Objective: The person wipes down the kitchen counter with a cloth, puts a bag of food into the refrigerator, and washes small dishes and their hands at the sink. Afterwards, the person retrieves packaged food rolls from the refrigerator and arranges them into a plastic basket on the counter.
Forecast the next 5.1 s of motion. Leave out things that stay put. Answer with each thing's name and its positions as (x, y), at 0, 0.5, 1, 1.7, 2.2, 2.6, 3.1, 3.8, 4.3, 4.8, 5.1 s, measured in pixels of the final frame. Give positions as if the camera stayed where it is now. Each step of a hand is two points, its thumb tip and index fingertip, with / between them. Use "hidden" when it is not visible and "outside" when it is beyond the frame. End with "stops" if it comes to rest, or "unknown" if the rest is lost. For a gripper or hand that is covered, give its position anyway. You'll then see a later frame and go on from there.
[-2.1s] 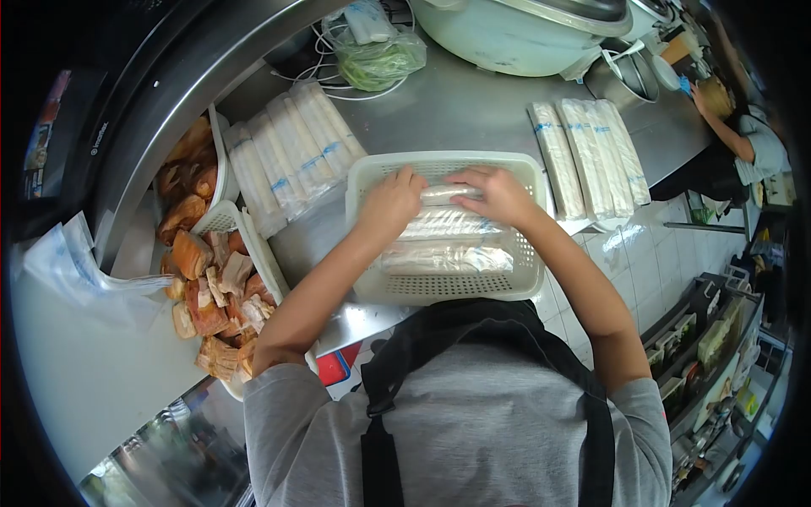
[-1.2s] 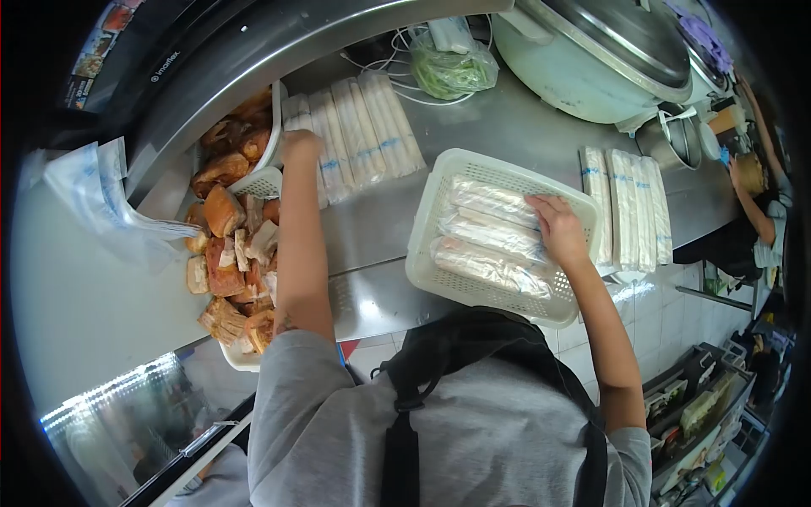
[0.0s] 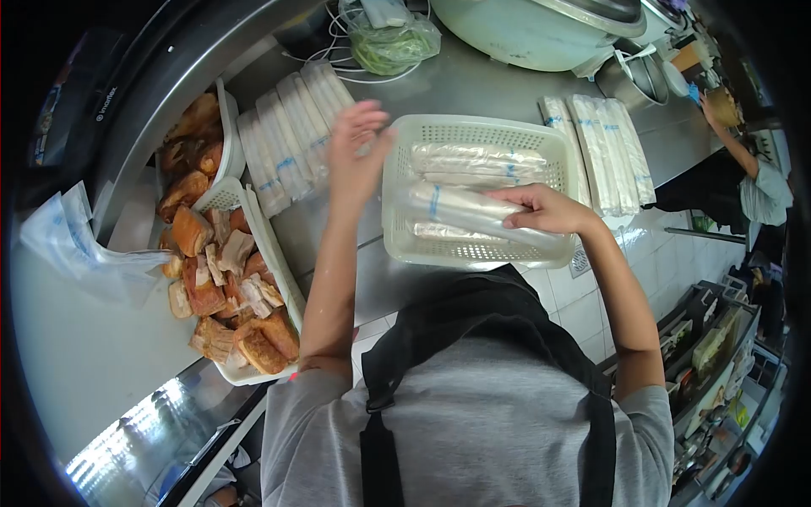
plastic-wrapped white food roll: (479, 212) (477, 232) stops
plastic-wrapped white food roll: hidden (308, 126) (306, 122) (358, 93) (455, 172) (473, 187) (481, 207) stops
plastic-wrapped white food roll: hidden hidden hidden hidden hidden (290, 132) (293, 132) (454, 108) (471, 157) stops
plastic-wrapped white food roll: hidden hidden hidden hidden hidden hidden hidden hidden (285, 134) (282, 145) (264, 113)
left hand: (394, 130)/(388, 107) (464, 166)/(480, 149) (327, 94)/(305, 94) (394, 99)/(356, 50) (326, 94)/(307, 89) (320, 95)/(285, 96) (322, 95)/(286, 91) (411, 105)/(391, 55) (434, 171)/(446, 153) (292, 114)/(266, 121) (281, 94)/(250, 102)
right hand: (509, 226)/(484, 199) (509, 168)/(501, 145) (512, 165)/(502, 145) (430, 159)/(442, 89) (483, 183)/(472, 168) (486, 184)/(467, 161) (493, 211)/(467, 186) (475, 154)/(466, 125) (482, 157)/(476, 146) (491, 175)/(484, 149) (497, 174)/(488, 143)

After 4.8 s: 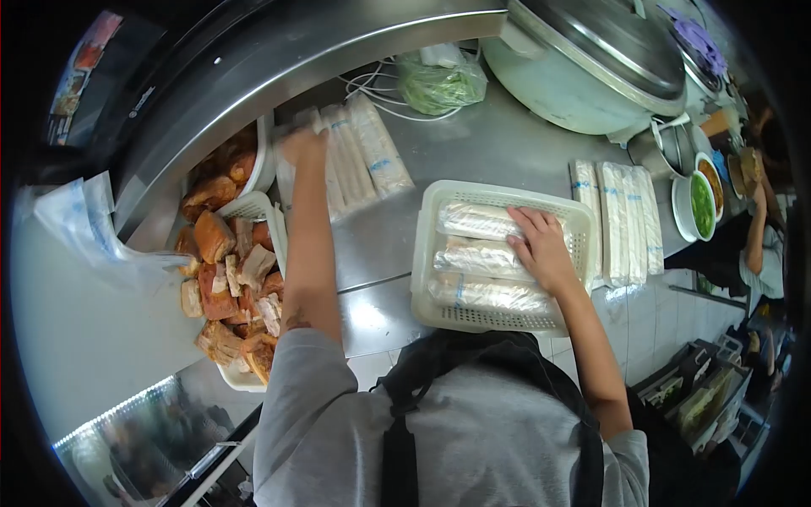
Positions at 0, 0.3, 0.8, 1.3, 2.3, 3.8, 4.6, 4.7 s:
plastic-wrapped white food roll: (314, 165) (303, 132) (463, 260) (492, 303) stops
plastic-wrapped white food roll: hidden hidden hidden (288, 171) (500, 269) stops
plastic-wrapped white food roll: hidden hidden hidden hidden (292, 171) (501, 227) stops
left hand: (328, 135)/(301, 136) (322, 116)/(290, 117) (353, 200)/(341, 144) (306, 156)/(270, 165) (300, 161)/(282, 177) (448, 224)/(444, 193) (325, 145)/(310, 153) (327, 145)/(314, 149)
right hand: (515, 239)/(513, 212) (521, 239)/(519, 208) (480, 310)/(478, 263) (486, 300)/(480, 283) (502, 275)/(499, 259) (532, 233)/(526, 214) (494, 227)/(489, 203) (488, 219)/(485, 189)

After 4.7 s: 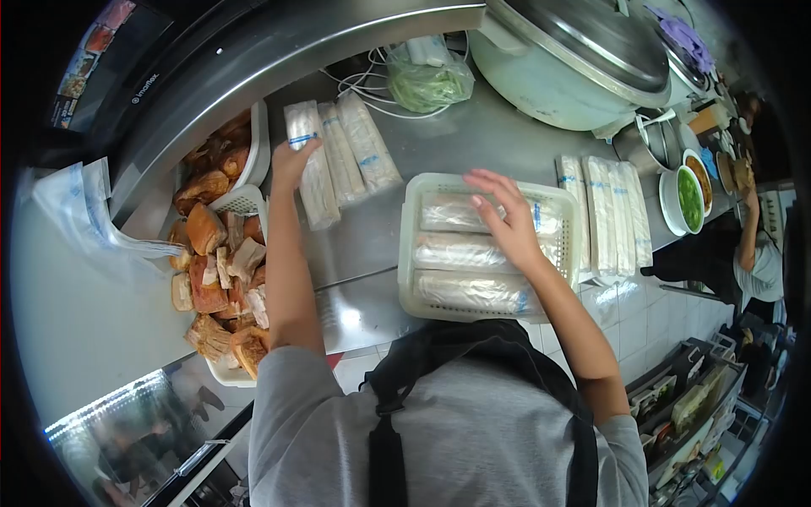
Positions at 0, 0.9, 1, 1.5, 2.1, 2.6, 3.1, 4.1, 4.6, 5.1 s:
plastic-wrapped white food roll: (312, 165) (478, 299) (481, 299) (488, 298) (488, 298) (488, 298) (488, 298) (488, 298) (488, 298) hidden
plastic-wrapped white food roll: (341, 153) (338, 156) (340, 156) (334, 165) (486, 258) (497, 251) stops
plastic-wrapped white food roll: (369, 141) (369, 141) (369, 141) (369, 141) (369, 141) (364, 145) (434, 167) (501, 211) stops
plastic-wrapped white food roll: hidden hidden hidden (603, 216) (603, 216) (603, 216) (603, 216) (603, 216) (610, 201) (496, 286)
left hand: (318, 141)/(306, 145) (352, 154)/(326, 153) (354, 145)/(329, 151) (346, 164)/(336, 149) (361, 148)/(343, 135) (370, 132)/(344, 130) (399, 135)/(362, 93) (474, 273)/(457, 227) (599, 219)/(583, 196) (448, 285)/(429, 262)
right hand: (473, 206)/(470, 177) (483, 295)/(475, 277) (479, 298)/(468, 276) (516, 300)/(496, 287) (515, 256)/(510, 242) (511, 225)/(512, 186) (485, 223)/(469, 170) (600, 236)/(626, 212) (608, 251)/(635, 203) (531, 311)/(506, 271)

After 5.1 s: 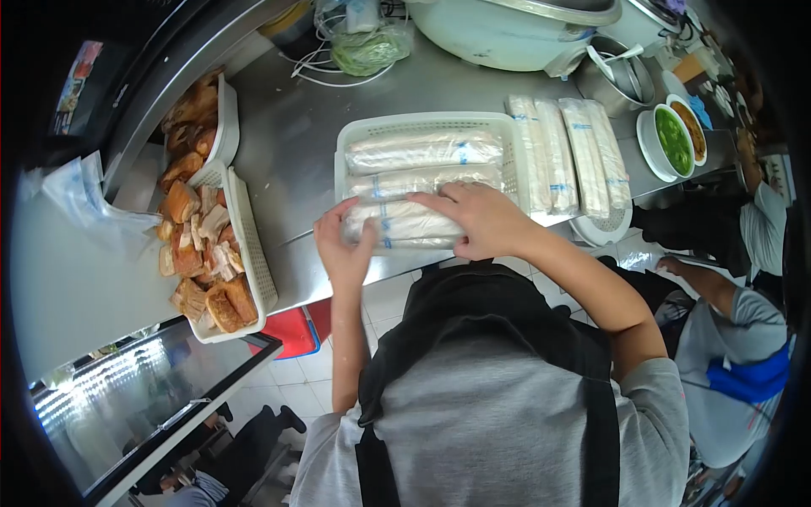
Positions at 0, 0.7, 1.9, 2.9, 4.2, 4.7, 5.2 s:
plastic-wrapped white food roll: (423, 150) (420, 145) (409, 125) (440, 102) (440, 102) (440, 102) hidden
plastic-wrapped white food roll: (421, 221) (433, 206) (438, 199) (447, 180) stops
plastic-wrapped white food roll: (528, 153) (528, 153) (528, 153) (525, 141) (426, 159) (435, 158) (435, 158)
plastic-wrapped white food roll: (584, 157) (584, 157) (584, 157) (584, 157) (584, 157) (582, 150) (418, 114)
left hand: (369, 221)/(348, 200) (429, 243)/(413, 201) (426, 226)/(413, 192) (460, 173)/(464, 155) (399, 189)/(390, 163) (403, 122)/(401, 102) (339, 112)/(333, 100)
right hand: (459, 244)/(415, 197) (419, 157)/(397, 133) (425, 171)/(398, 134) (526, 160)/(527, 126) (462, 147)/(451, 109) (569, 169)/(592, 131) (450, 135)/(395, 95)

